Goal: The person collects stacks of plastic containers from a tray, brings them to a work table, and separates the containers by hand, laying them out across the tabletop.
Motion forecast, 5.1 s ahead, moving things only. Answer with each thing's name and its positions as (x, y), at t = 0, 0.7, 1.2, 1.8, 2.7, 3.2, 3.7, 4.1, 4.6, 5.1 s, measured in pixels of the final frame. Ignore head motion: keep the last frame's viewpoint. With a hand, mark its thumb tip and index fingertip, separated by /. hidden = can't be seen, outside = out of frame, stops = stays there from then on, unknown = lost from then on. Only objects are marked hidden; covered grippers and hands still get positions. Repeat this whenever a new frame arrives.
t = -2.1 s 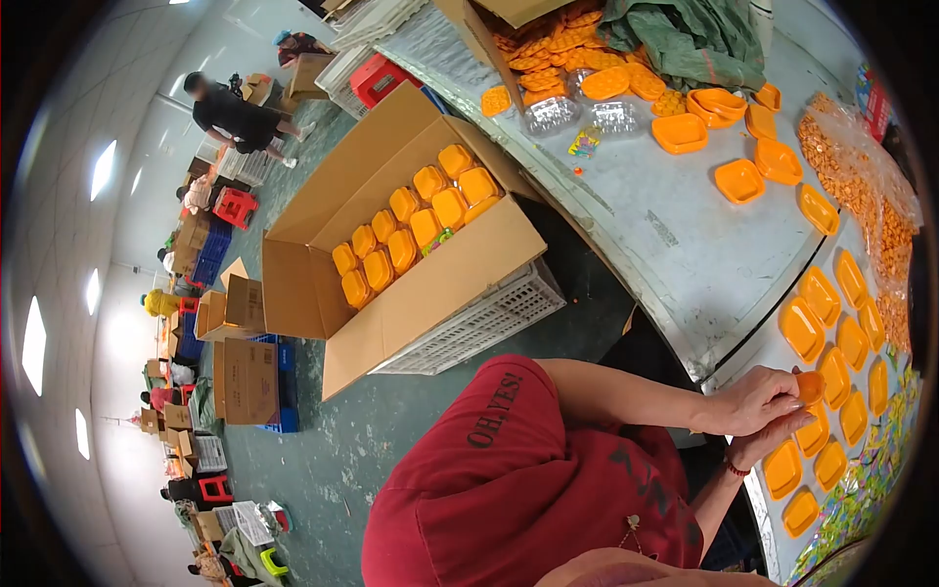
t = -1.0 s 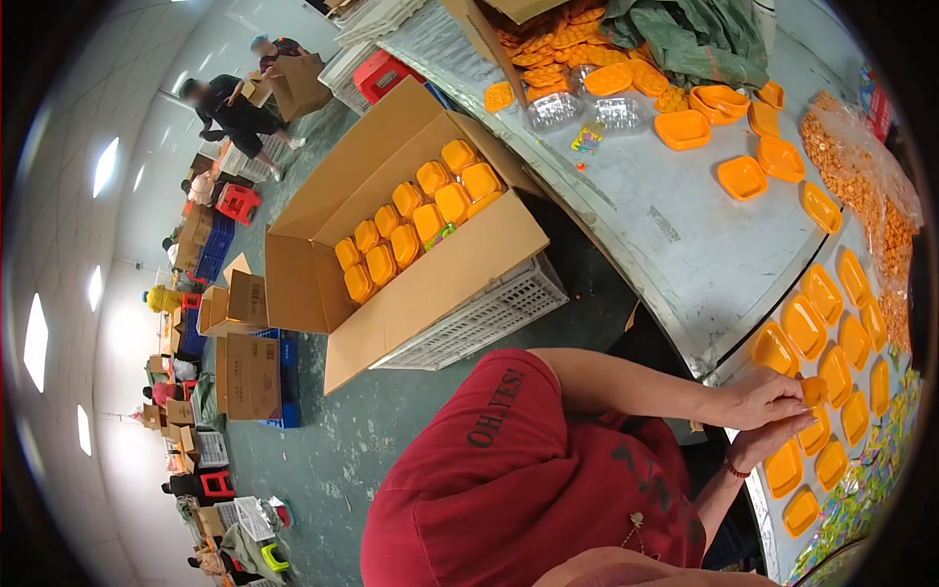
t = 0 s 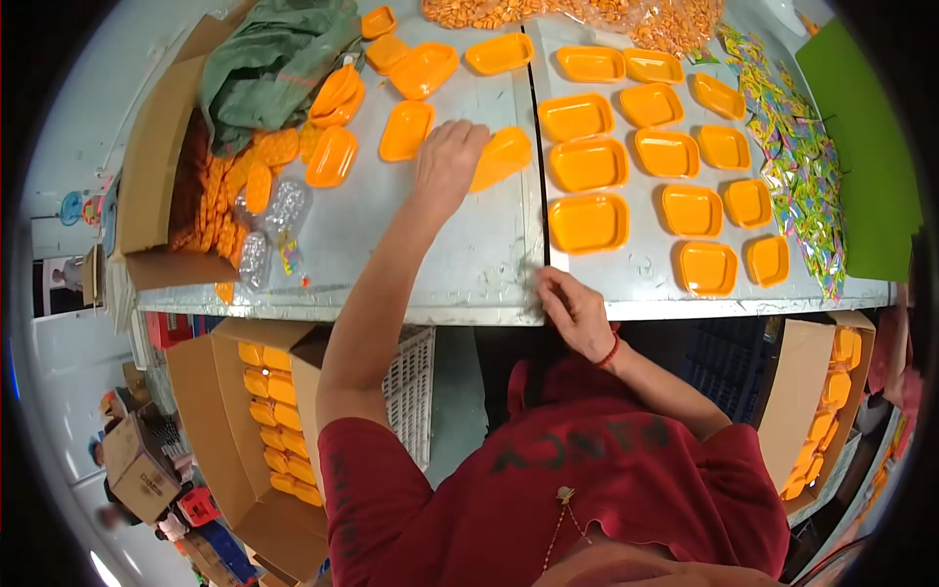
orange plastic tray: (499, 157) (517, 101) (498, 113) (513, 79) (490, 82) stops
orange plastic tray: (406, 131) (406, 131) (406, 131) (406, 131) (513, 173) (576, 266) (585, 278) stops
orange plastic tray: hidden hidden hidden hidden hidden (590, 258) (600, 274) (605, 276) stops
left hand: (480, 150)/(483, 145) (535, 104)/(502, 83) (512, 112)/(481, 72) (531, 91)/(516, 52) (494, 204)/(491, 193) (575, 298)/(580, 282) (579, 315)/(583, 298) (584, 318)/(588, 306) (578, 320)/(577, 308) (587, 316)/(587, 300)
right hand: (547, 294)/(543, 272) (545, 291)/(540, 277) (545, 294)/(542, 282) (543, 294)/(540, 282) (544, 278)/(567, 233) (606, 286)/(612, 225) (621, 306)/(622, 234) stops

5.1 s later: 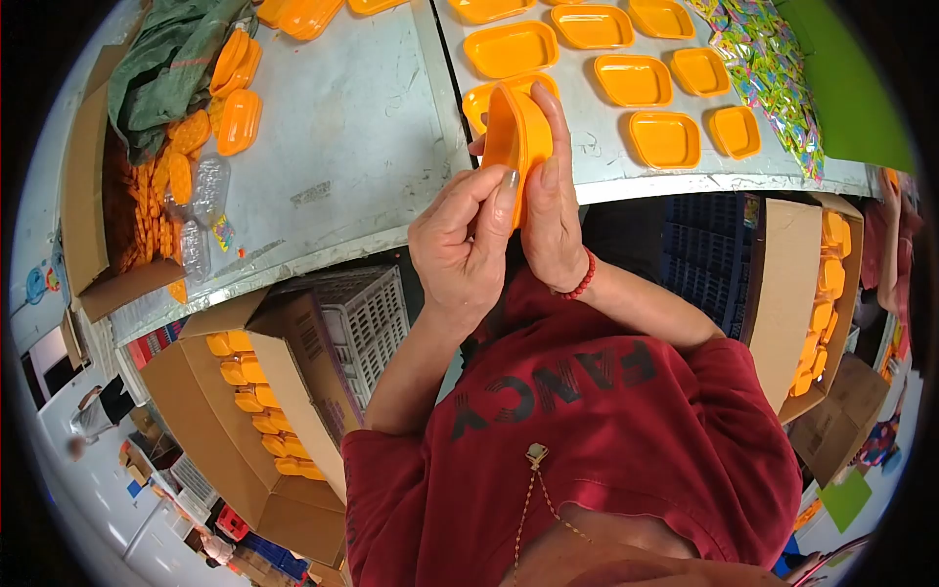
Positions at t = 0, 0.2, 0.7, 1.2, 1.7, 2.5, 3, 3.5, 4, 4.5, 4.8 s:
orange plastic tray: (509, 150) (519, 130) (485, 135) (392, 29) stops
orange plastic tray: (534, 142) (537, 130) (519, 128) (518, 118) (450, 112) (407, 82) (400, 85) stops
stack of orange plastic trays: (308, 15) (308, 15) (308, 15) (308, 15) (308, 15) (308, 15) (289, 18) (482, 116) (478, 129) (477, 144) (482, 133)
left hand: (507, 189)/(503, 172) (506, 185)/(500, 170) (469, 155)/(467, 145) (404, 43)/(402, 29) (480, 163)/(474, 153) (383, 77)/(373, 64) (303, 28)/(294, 33) (509, 211)/(495, 153) (464, 140)/(472, 134) (434, 155)/(446, 149) (438, 151)/(441, 143)
right hand: (548, 167)/(536, 92) (534, 168)/(549, 88) (514, 126)/(528, 75) (556, 82)/(492, 73) (528, 157)/(494, 139) (522, 174)/(515, 152) (490, 188)/(483, 178) (527, 87)/(473, 89) (483, 148)/(481, 89) (463, 160)/(500, 80) (456, 154)/(507, 76)

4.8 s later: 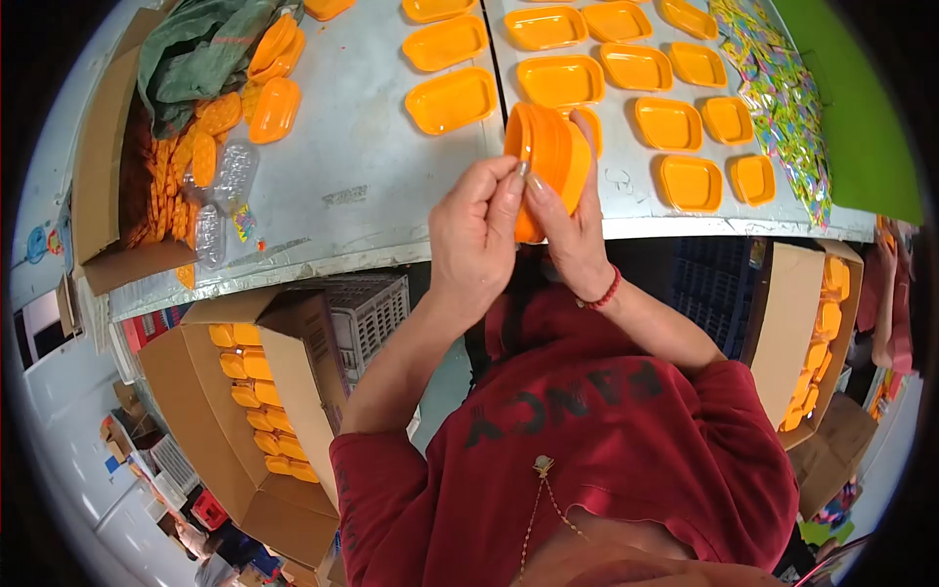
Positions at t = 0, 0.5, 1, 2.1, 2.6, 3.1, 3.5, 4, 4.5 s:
stack of orange plastic trays: (547, 166) (600, 147) (570, 174) (568, 169) (570, 159) (546, 124) (543, 106) (543, 97) (542, 106)
orange plastic tray: hidden hidden hidden hidden (527, 141) (359, 1) outside stops
orange plastic tray: (329, 6) (329, 6) (329, 6) (329, 6) (329, 6) (329, 6) (329, 6) outside outside
left hand: (511, 178)/(512, 170) (478, 197)/(482, 184) (539, 213)/(544, 196) (530, 202)/(529, 198) (520, 189)/(516, 169) (364, 17)/(369, 6) outside outside outside
right hand: (527, 184)/(574, 114) (620, 149)/(610, 114) (572, 194)/(597, 116) (544, 208)/(612, 116) (544, 184)/(607, 111) (557, 123)/(558, 90) (561, 105)/(561, 82) (552, 99)/(566, 85) (573, 108)/(564, 90)

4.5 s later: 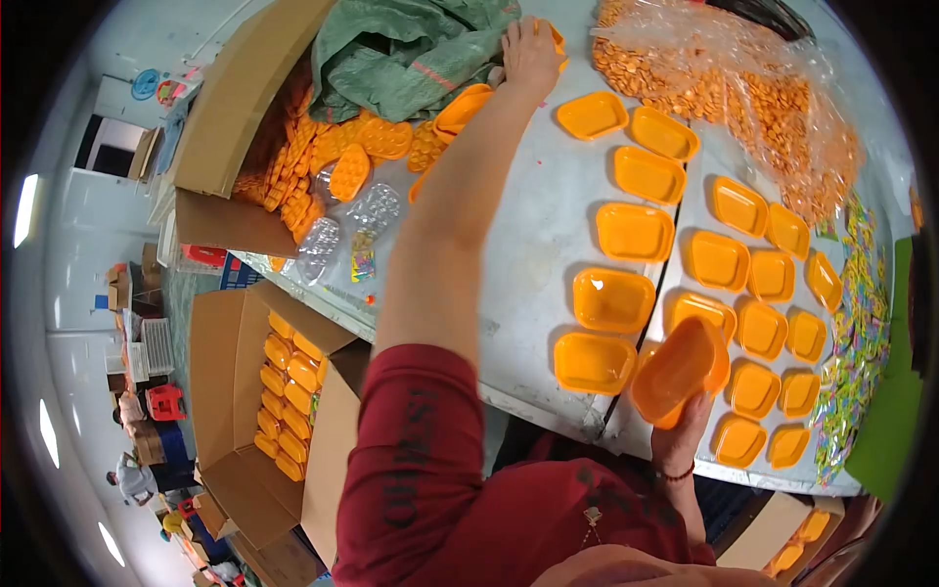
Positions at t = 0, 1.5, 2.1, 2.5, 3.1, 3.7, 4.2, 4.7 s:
stack of orange plastic trays: (679, 371) (655, 471) (666, 427) (672, 409) (648, 447) (663, 434) (644, 437) (634, 462)
orange plastic tray: (550, 47) (556, 93) stops
orange plastic tray: hidden hidden (556, 202) (557, 175) stops
left hand: (562, 54)/(555, 33) (622, 485)/(630, 475) (570, 250)/(568, 246) (598, 265)/(596, 259) (612, 455)/(621, 447) (552, 289)/(548, 281) (614, 457)/(616, 456) (602, 476)/(605, 473)
right hand: (699, 394)/(702, 358) (621, 485)/(707, 426) (665, 439)/(703, 394) (679, 425)/(710, 380) (615, 455)/(696, 408) (657, 445)/(708, 403) (644, 450)/(684, 403) (601, 477)/(684, 421)

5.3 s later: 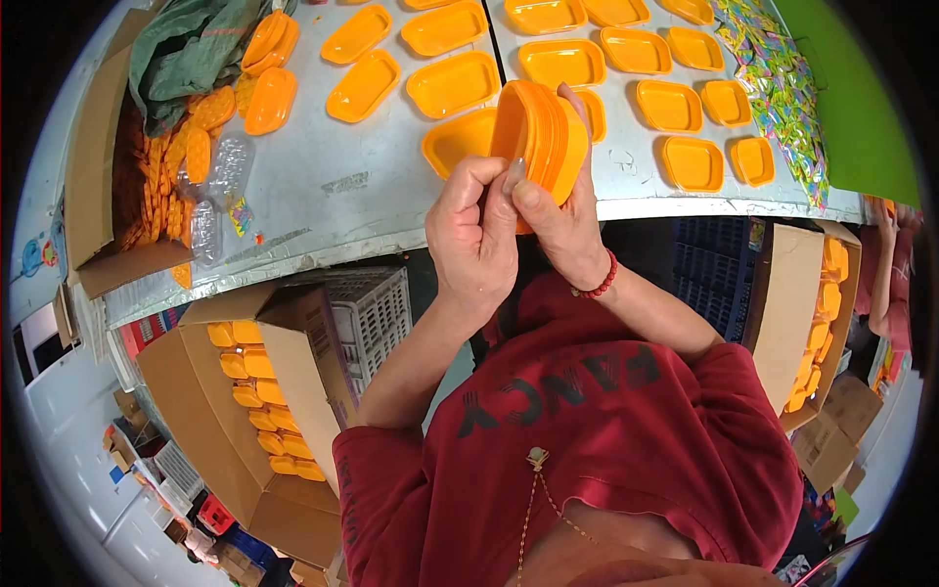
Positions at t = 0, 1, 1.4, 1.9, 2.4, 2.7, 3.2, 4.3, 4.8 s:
stack of orange plastic trays: (538, 147) (558, 134) (559, 169) (559, 229) (600, 144) (576, 154) (582, 158) (597, 153) (598, 148)
orange plastic tray: hidden (388, 128) (386, 134) (382, 141) (379, 148) stops
left hand: (512, 179)/(511, 175) (417, 149)/(410, 135) unknown
right hand: (513, 186)/(571, 92) (550, 139)/(586, 85) (532, 156)/(568, 85) (579, 165)/(616, 88) (594, 153)/(628, 92) (567, 163)/(590, 96) (561, 180)/(600, 98) (569, 186)/(619, 93) (587, 169)/(610, 91)

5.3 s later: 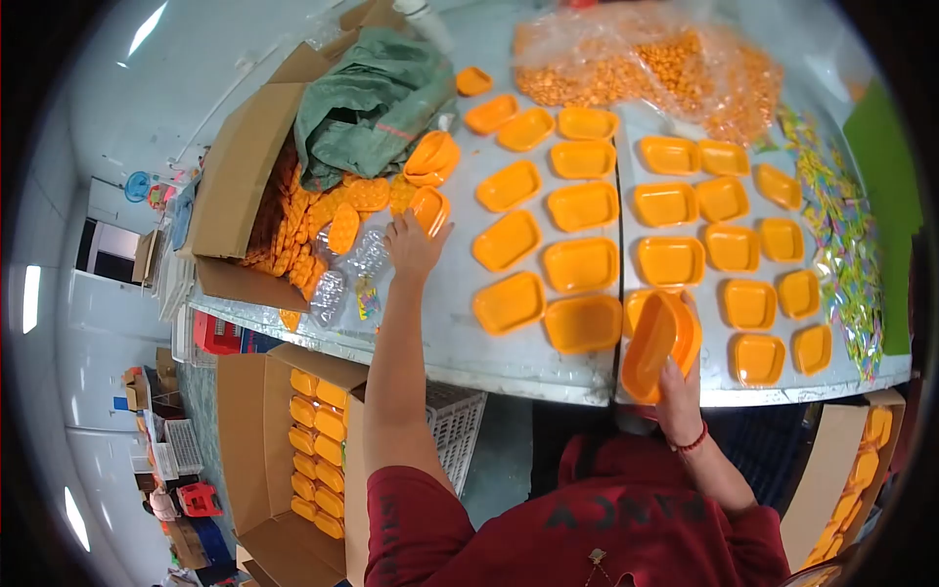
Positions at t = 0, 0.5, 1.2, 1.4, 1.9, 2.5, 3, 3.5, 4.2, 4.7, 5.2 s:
stack of orange plastic trays: (660, 345) (659, 345) (658, 344) (666, 345) (664, 343) (672, 358) (686, 368) (678, 367) (661, 335) (646, 343) (675, 346)
short stack of orange plastic trays: (428, 211) (410, 143) stops
left hand: (442, 229)/(413, 214) (422, 163)/(396, 155) (484, 211)/(466, 197) (501, 192)/(483, 179) (654, 358)/(658, 352) (645, 381)/(652, 374) (654, 395)/(658, 383) (646, 389)/(646, 387) (457, 224)/(455, 219) (623, 366)/(628, 353) (532, 307)/(528, 302)

